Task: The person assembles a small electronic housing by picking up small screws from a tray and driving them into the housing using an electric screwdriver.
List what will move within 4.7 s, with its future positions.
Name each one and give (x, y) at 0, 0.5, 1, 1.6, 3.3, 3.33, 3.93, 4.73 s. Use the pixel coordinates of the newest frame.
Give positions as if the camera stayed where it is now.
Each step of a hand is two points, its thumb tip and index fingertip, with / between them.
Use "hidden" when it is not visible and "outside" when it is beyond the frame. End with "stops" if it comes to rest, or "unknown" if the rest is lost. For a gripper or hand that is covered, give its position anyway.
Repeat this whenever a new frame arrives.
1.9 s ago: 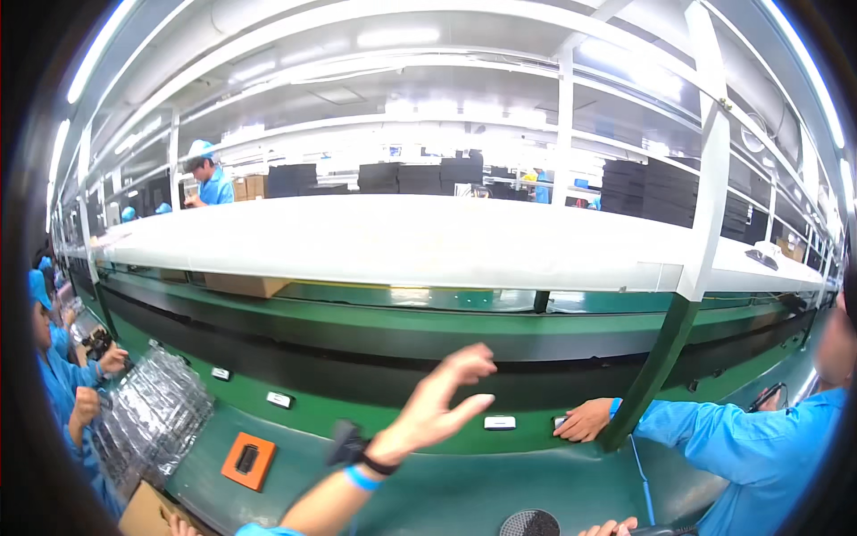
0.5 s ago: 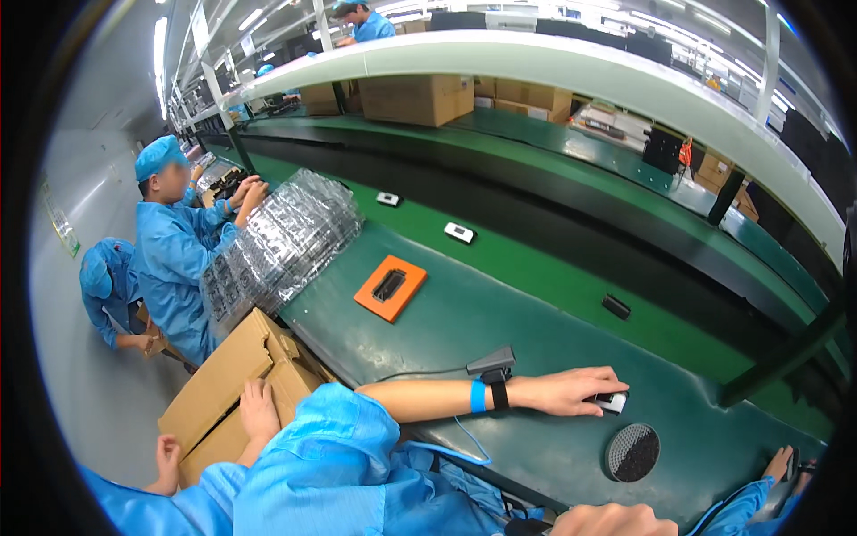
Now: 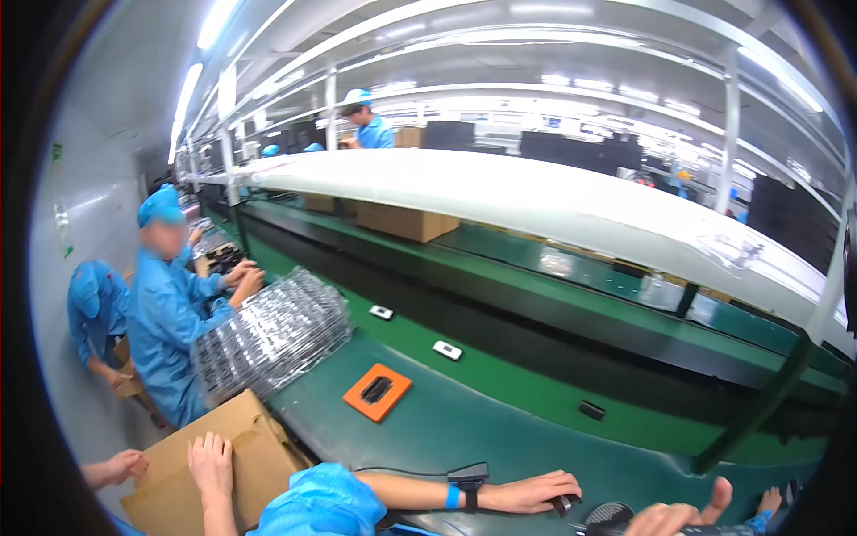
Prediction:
black electric screwdriver: (703, 531) (659, 521) (668, 530) (647, 487) (648, 486) (648, 488) (603, 482) (597, 481)
small black and white electronic housing: (565, 502) (533, 506) (526, 510) (525, 513) (547, 527) (548, 526) (560, 524) (560, 523)
left hand: (555, 506)/(578, 492) (513, 518)/(532, 508) (515, 521)/(538, 499) (518, 521)/(537, 507) (525, 525)/(543, 514) (527, 525)/(544, 514) stops
right hand: outside/(738, 463) (719, 530)/(732, 502) (719, 531)/(722, 502) (663, 473)/(657, 474) (670, 463)/(664, 468) (674, 462)/(668, 468) (626, 462)/(619, 464) (616, 462)/(613, 469)

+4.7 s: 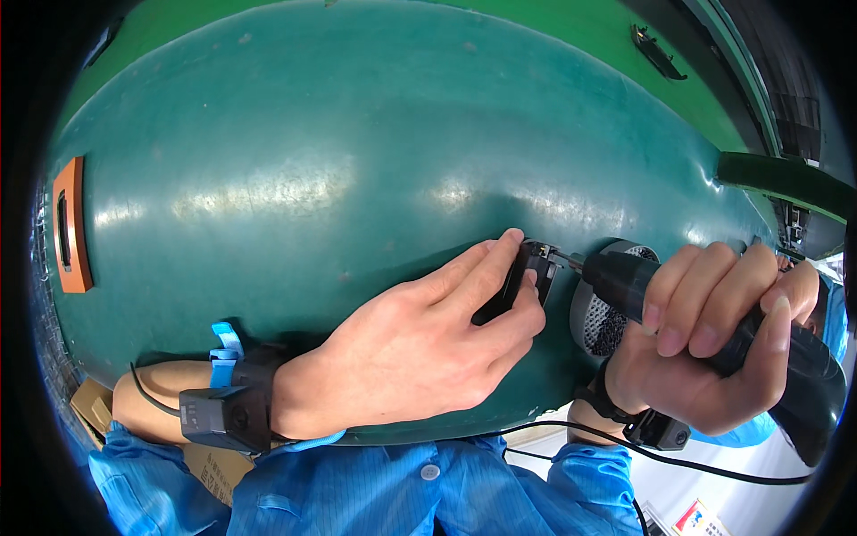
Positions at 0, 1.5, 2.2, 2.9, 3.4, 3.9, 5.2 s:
black electric screwdriver: (703, 326) (727, 329) (665, 401) (651, 414) (717, 370) (712, 361) (704, 307)
small black and white electronic housing: (529, 277) (512, 282) (536, 264) (542, 259) (517, 278) (521, 278) (531, 270)
left hand: (482, 330)/(510, 296) (459, 333)/(495, 297) (490, 326)/(501, 302) (501, 324)/(520, 299) (463, 328)/(510, 291) (464, 327)/(512, 293) (489, 327)/(502, 306)
right hand: (788, 316)/(763, 319) (785, 344)/(773, 332) (725, 441)/(734, 402) (667, 480)/(700, 417) (773, 386)/(773, 362) (765, 372)/(759, 352) (798, 327)/(777, 312)

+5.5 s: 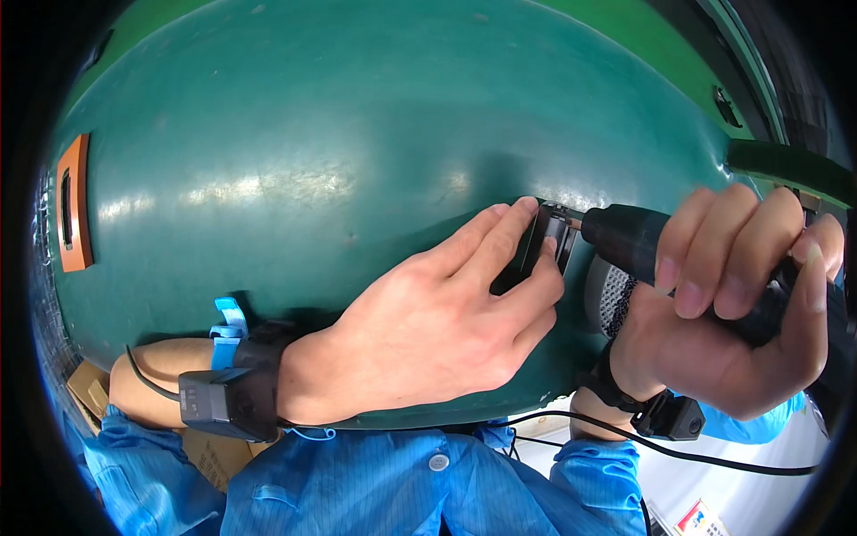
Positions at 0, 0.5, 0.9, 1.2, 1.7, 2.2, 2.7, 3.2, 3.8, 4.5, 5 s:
black electric screwdriver: (723, 265) (720, 268) (718, 269) (721, 267) (742, 325) (735, 316) (762, 340) (761, 395) (684, 348) (659, 357) (779, 360)
small black and white electronic housing: (549, 241) (550, 240) (549, 243) (546, 239) (538, 253) (539, 253) (548, 255) (548, 251) (560, 222) (560, 216) (598, 257)
left hand: (499, 313)/(518, 283) (500, 309)/(516, 281) (500, 311)/(514, 285) (499, 303)/(516, 281) (479, 306)/(517, 275) (475, 305)/(520, 273) (485, 304)/(524, 269) (484, 300)/(534, 261) (492, 300)/(544, 256) (486, 289)/(542, 246) (538, 275)/(560, 260)
right hand: (817, 285)/(800, 256) (816, 282)/(791, 265) (813, 278)/(791, 262) (798, 252)/(768, 264) (804, 340)/(798, 315) (794, 336)/(787, 314) (814, 353)/(806, 338) (807, 428)/(812, 402) (777, 345)/(758, 348) (756, 381)/(744, 345) (811, 356)/(805, 348)

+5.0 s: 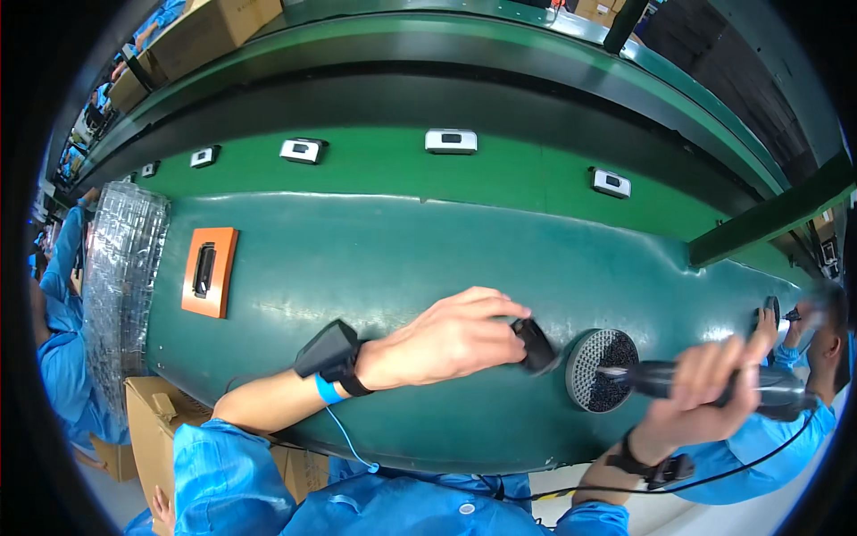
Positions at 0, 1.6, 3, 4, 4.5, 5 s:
black electric screwdriver: (716, 383) (705, 359) (622, 310) (562, 309) stops
small black and white electronic housing: (534, 344) (523, 173) stops
small black and white electronic housing: (451, 141) (561, 229) (476, 336) (487, 334) stops
left hand: (505, 361)/(519, 352) (551, 247)/(557, 230) (451, 367)/(463, 354) (460, 381)/(469, 359) stops
right hand: (751, 363)/(747, 361) (764, 370)/(769, 357) (670, 280)/(645, 278) (612, 267)/(574, 270) stops

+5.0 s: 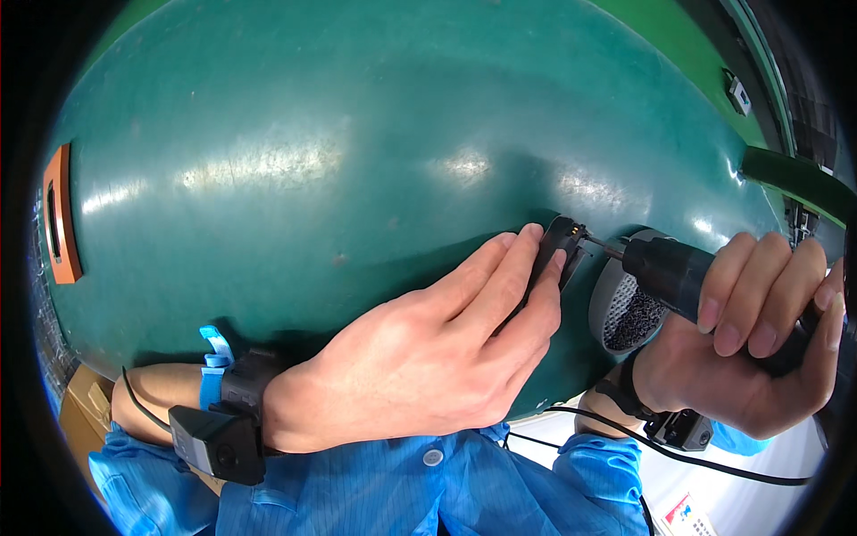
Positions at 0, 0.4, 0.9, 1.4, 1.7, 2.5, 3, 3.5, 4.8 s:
black electric screwdriver: (743, 301) (729, 317) (780, 324) (769, 305) (771, 302) (767, 397) (754, 399) (758, 395) (790, 337)
small black and white electronic housing: (558, 255) (558, 251) (527, 270) (525, 270) (526, 268) (575, 268) (575, 268) (575, 268) (540, 271)
left hand: (502, 324)/(509, 289) (500, 323)/(514, 287) (465, 318)/(502, 290) (470, 316)/(512, 288) (467, 314)/(511, 290) (652, 334)/(677, 309) (577, 361)/(634, 284) (602, 387)/(655, 295) (470, 326)/(500, 291)
right hand: (837, 318)/(830, 297) (819, 328)/(802, 330) (830, 346)/(819, 325) (825, 314)/(814, 297) (822, 312)/(814, 294) (802, 428)/(800, 411) (776, 450)/(786, 423) (794, 449)/(796, 431) unknown

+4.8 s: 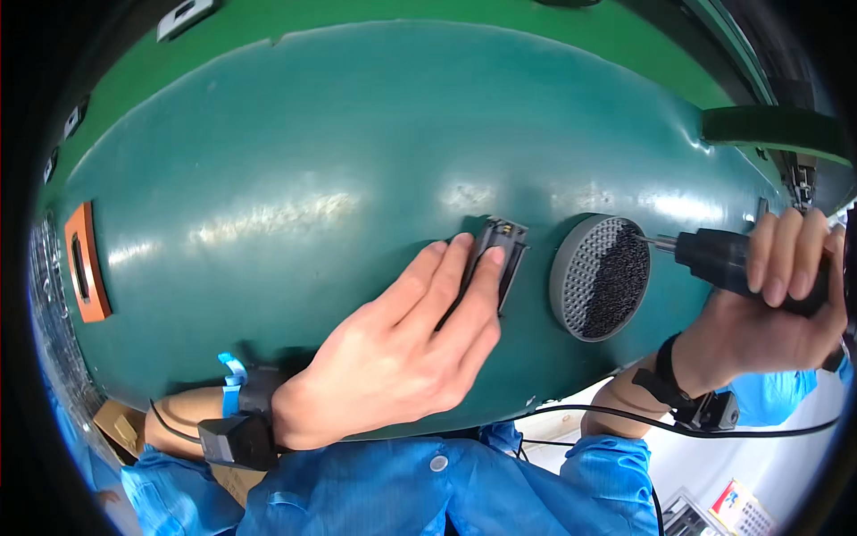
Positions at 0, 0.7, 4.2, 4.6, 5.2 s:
black electric screwdriver: (763, 271) (642, 247) hidden hidden (675, 431)
small black and white electronic housing: (491, 265) (499, 254) (458, 238) (450, 245) (402, 304)
left hand: (446, 324)/(464, 290) (453, 336)/(471, 289) (515, 300)/(493, 282) (451, 293)/(450, 279) (382, 339)/(399, 316)
right hand: (841, 262)/(825, 254) (771, 216)/(725, 212) unknown

